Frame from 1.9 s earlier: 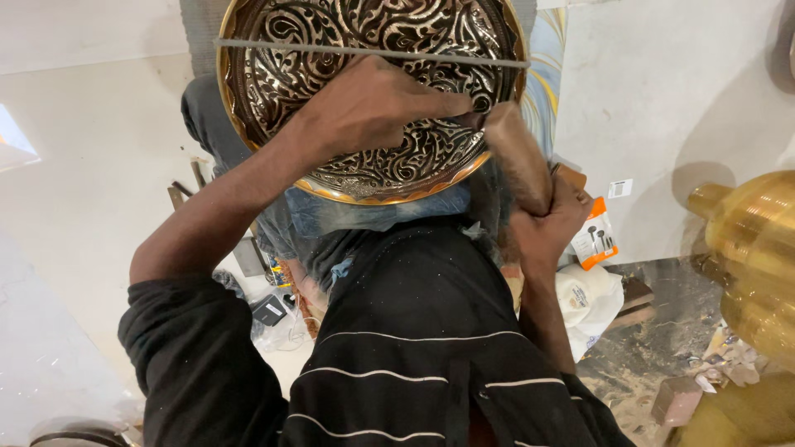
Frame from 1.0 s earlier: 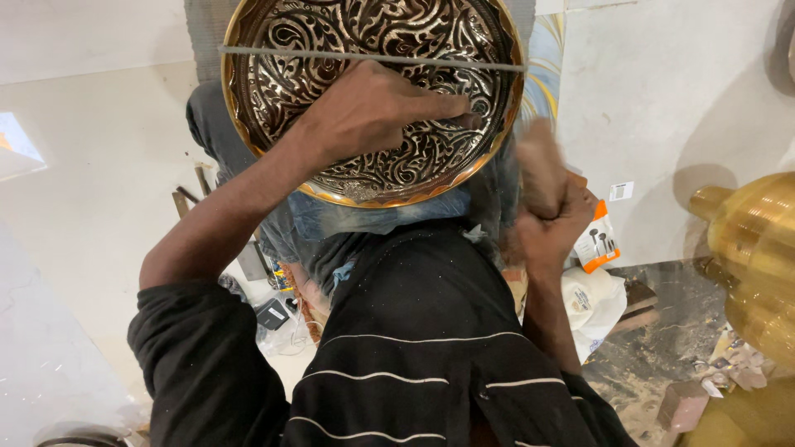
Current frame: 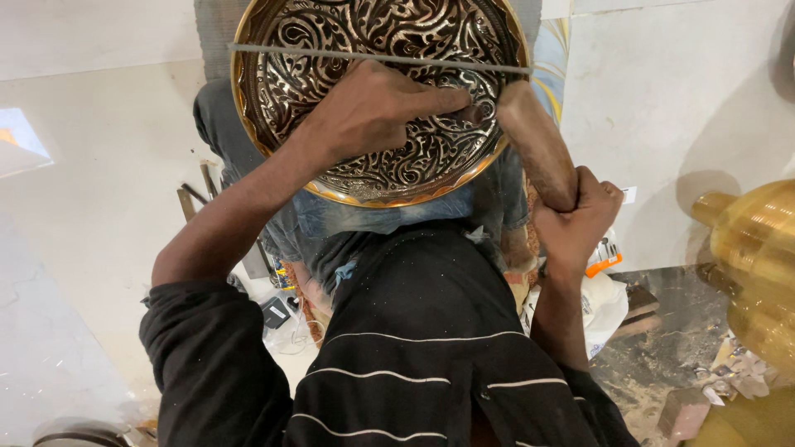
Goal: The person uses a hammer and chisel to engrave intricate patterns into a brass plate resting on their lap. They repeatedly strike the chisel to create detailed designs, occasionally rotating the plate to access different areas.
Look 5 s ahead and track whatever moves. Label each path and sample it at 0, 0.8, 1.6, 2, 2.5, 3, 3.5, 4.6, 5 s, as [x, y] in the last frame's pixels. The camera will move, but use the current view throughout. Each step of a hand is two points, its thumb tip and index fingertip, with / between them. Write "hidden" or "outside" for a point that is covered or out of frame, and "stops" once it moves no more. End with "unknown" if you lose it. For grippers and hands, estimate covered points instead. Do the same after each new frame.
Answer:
wooden stick mallet: [538, 147] [582, 123] [542, 80] [514, 56] [591, 46] [446, 43] [412, 69] [24, 111] [85, 86]
small dark metal chisel: [463, 113] [471, 75] [451, 14] outside outside outside outside outside outside
left hand: [402, 116]/[468, 98] [414, 78]/[481, 50] [388, 20]/outside [348, 4]/outside outside outside [65, 26]/outside outside outside
right hand: [544, 193]/[562, 196] [549, 158]/[567, 161] [545, 126]/[565, 122] [541, 114]/[563, 109] [522, 119]/[553, 109] [473, 130]/[504, 112] [419, 170]/[440, 158] [44, 252]/[53, 213] [226, 228]/[215, 224]

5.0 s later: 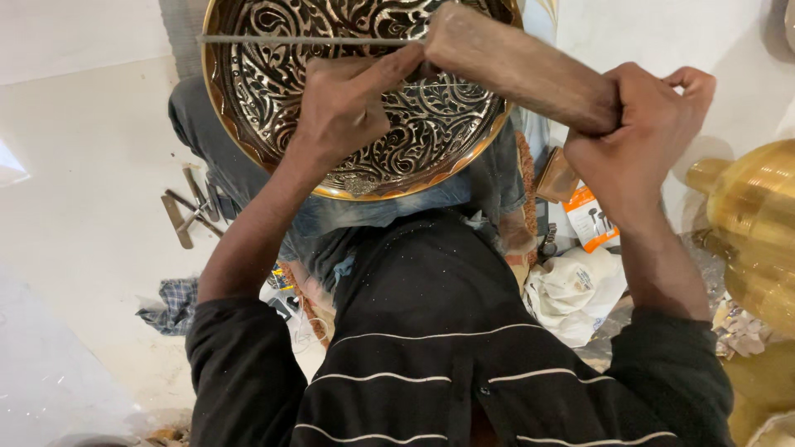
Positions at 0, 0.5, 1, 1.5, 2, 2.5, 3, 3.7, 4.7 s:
wooden stick mallet: [522, 68] [535, 66] [634, 74] [626, 124] [505, 87] [471, 87] [497, 97] [588, 121] [435, 131]
small dark metal chisel: [422, 70] [394, 70] [374, 83] [360, 96] [361, 105] [355, 109] [352, 108] [343, 120] [293, 155]
left hand: [376, 80]/[417, 43] [353, 83]/[383, 48] [337, 93]/[359, 60] [331, 103]/[355, 76] [326, 120]/[349, 87] [322, 115]/[344, 90] [312, 117]/[341, 86] [297, 132]/[327, 101] [247, 165]/[278, 134]
right hand: [588, 127]/[607, 119] [597, 130]/[602, 118] [567, 134]/[588, 123] [530, 128]/[561, 115] [570, 140]/[579, 136] [546, 138]/[566, 136] [525, 149]/[545, 131] [504, 163]/[524, 150] [470, 183]/[494, 179]

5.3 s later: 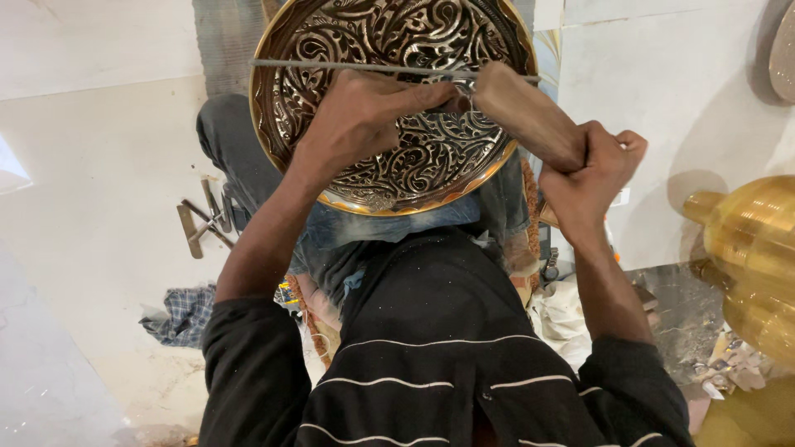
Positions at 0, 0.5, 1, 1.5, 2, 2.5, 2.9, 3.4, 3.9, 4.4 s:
engraved round brass plate: [394, 87] [394, 87] [389, 74] [413, 74] [406, 116] [404, 72] [407, 57] [402, 77] [393, 99] [395, 90]
wooden stick mallet: [530, 117] [542, 167] [606, 99] [634, 88] [595, 122] [614, 22] [591, 36] [510, 154] [558, 89] [583, 71]
small dark metal chisel: [451, 106] [214, 135] [159, 211] [223, 235] hidden hidden hidden [256, 249] [235, 229] [357, 151]
left hand: [397, 110]/[452, 87] [240, 111]/[218, 98] [186, 211]/[161, 202] [245, 232]/[223, 225] [299, 327]/[309, 326] [319, 280]/[342, 291] [345, 289]/[346, 281] [265, 239]/[272, 238] [261, 233]/[234, 221] [376, 161]/[354, 137]
right hand: [551, 156]/[570, 154] [488, 191]/[506, 187] [498, 149]/[507, 143] [512, 141]/[539, 136] [495, 170]/[516, 150] [523, 104]/[535, 90] [511, 108]/[527, 93] [460, 192]/[465, 178] [500, 142]/[497, 99] [505, 118]/[532, 107]

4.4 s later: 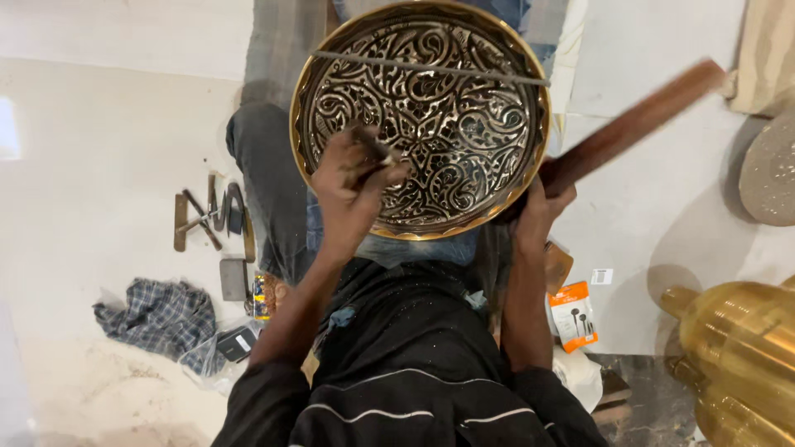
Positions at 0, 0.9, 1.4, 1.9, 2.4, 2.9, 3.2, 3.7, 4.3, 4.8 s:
engraved round brass plate: [420, 119] [403, 109] stops
wooden stick mallet: [625, 132] [518, 141] [507, 131] [504, 126] [450, 105] [519, 117] [452, 102] [465, 106] [547, 132] [522, 129]
small dark metal chisel: [373, 149] [452, 122] [439, 132] [439, 130] [436, 135] [450, 127] stops
left hand: [392, 166]/[374, 131] [428, 127]/[456, 105] [423, 134]/[439, 119] [418, 134]/[438, 112] [422, 130]/[443, 108] [416, 136]/[443, 111] [418, 139]/[447, 114] [421, 137]/[450, 108] [423, 133]/[457, 109] [415, 136]/[452, 108]
right hand: [534, 166]/[562, 161] [505, 209]/[530, 197] [530, 178]/[550, 144] [536, 179]/[547, 141] [536, 169]/[549, 135] [532, 157]/[560, 137] [543, 166]/[561, 140] [547, 178]/[562, 147] [545, 185]/[569, 163] [551, 193]/[569, 168]

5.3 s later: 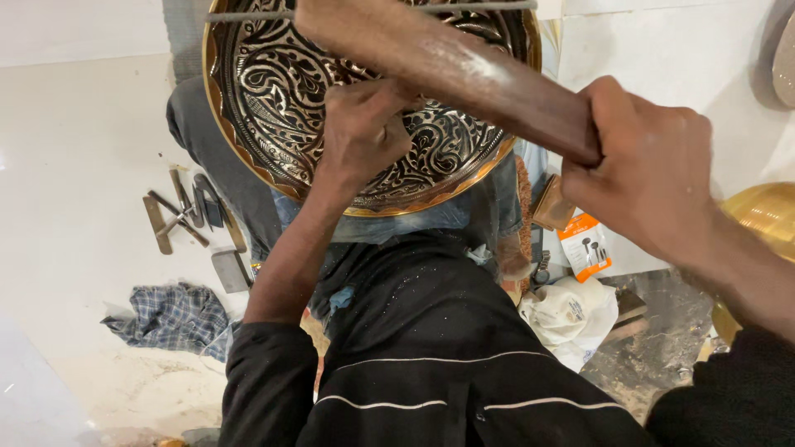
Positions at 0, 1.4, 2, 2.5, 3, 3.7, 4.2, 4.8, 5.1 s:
wooden stick mallet: [447, 70] [562, 66] [550, 60] [496, 70] [547, 65] [504, 68] [588, 49] [473, 70] [461, 68]
small dark metal chisel: [415, 102] [433, 83] [436, 88] [427, 94] [433, 93] [431, 92] [429, 97] [418, 106] [418, 105]
left hand: [389, 98]/[429, 55] [381, 103]/[417, 64] [384, 110]/[422, 65] [374, 109]/[414, 70] [378, 109]/[419, 78] [378, 113]/[418, 75] [373, 112]/[417, 75] [374, 121]/[417, 78] [376, 120]/[421, 77]
right hand: [568, 153]/[592, 117] [571, 165]/[598, 143] [563, 158]/[595, 140] [547, 159]/[583, 148] [542, 160]/[570, 148] [531, 152]/[561, 139] [533, 147]/[559, 138] [521, 158]/[547, 146] [529, 152]/[551, 142]

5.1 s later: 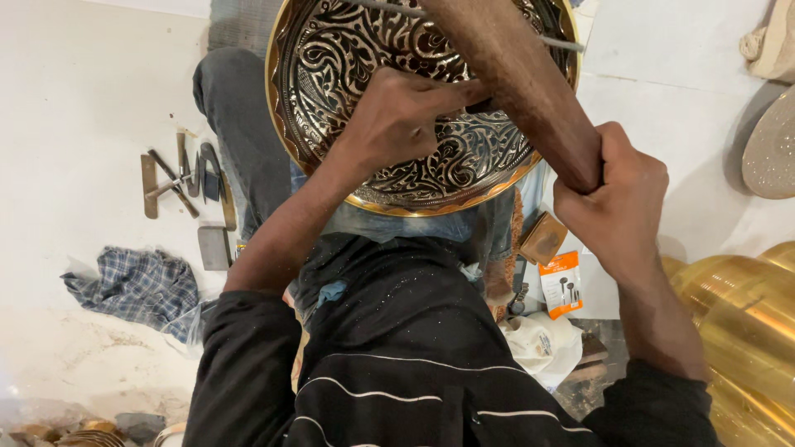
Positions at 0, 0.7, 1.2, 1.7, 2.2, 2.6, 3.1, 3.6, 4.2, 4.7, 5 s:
wooden stick mallet: [519, 84] [656, 77] [655, 137] [556, 180] [663, 177] [568, 139] [663, 195] [652, 205] [578, 163] [604, 193] [553, 166]
small dark metal chisel: [482, 106] [490, 101] [468, 81] [482, 115] [480, 120] [484, 123] [484, 130] [484, 132] stops
left hand: [435, 113]/[497, 80] [434, 112]/[489, 78] [447, 105]/[463, 56] [427, 117]/[487, 100] [428, 127]/[485, 105] [431, 125]/[484, 110] [434, 124]/[492, 112] [434, 122]/[495, 117] [439, 126]/[496, 119] [441, 127]/[496, 125] [438, 129]/[494, 125]
right hand: [563, 168]/[586, 161] [559, 144]/[584, 144] [540, 193]/[555, 190] [507, 219]/[521, 217] [567, 187]/[580, 195] [568, 191]/[581, 194] [564, 183]/[584, 195] [552, 196]/[574, 202] [536, 196]/[550, 210] [529, 201]/[542, 212] [529, 205]/[542, 214]

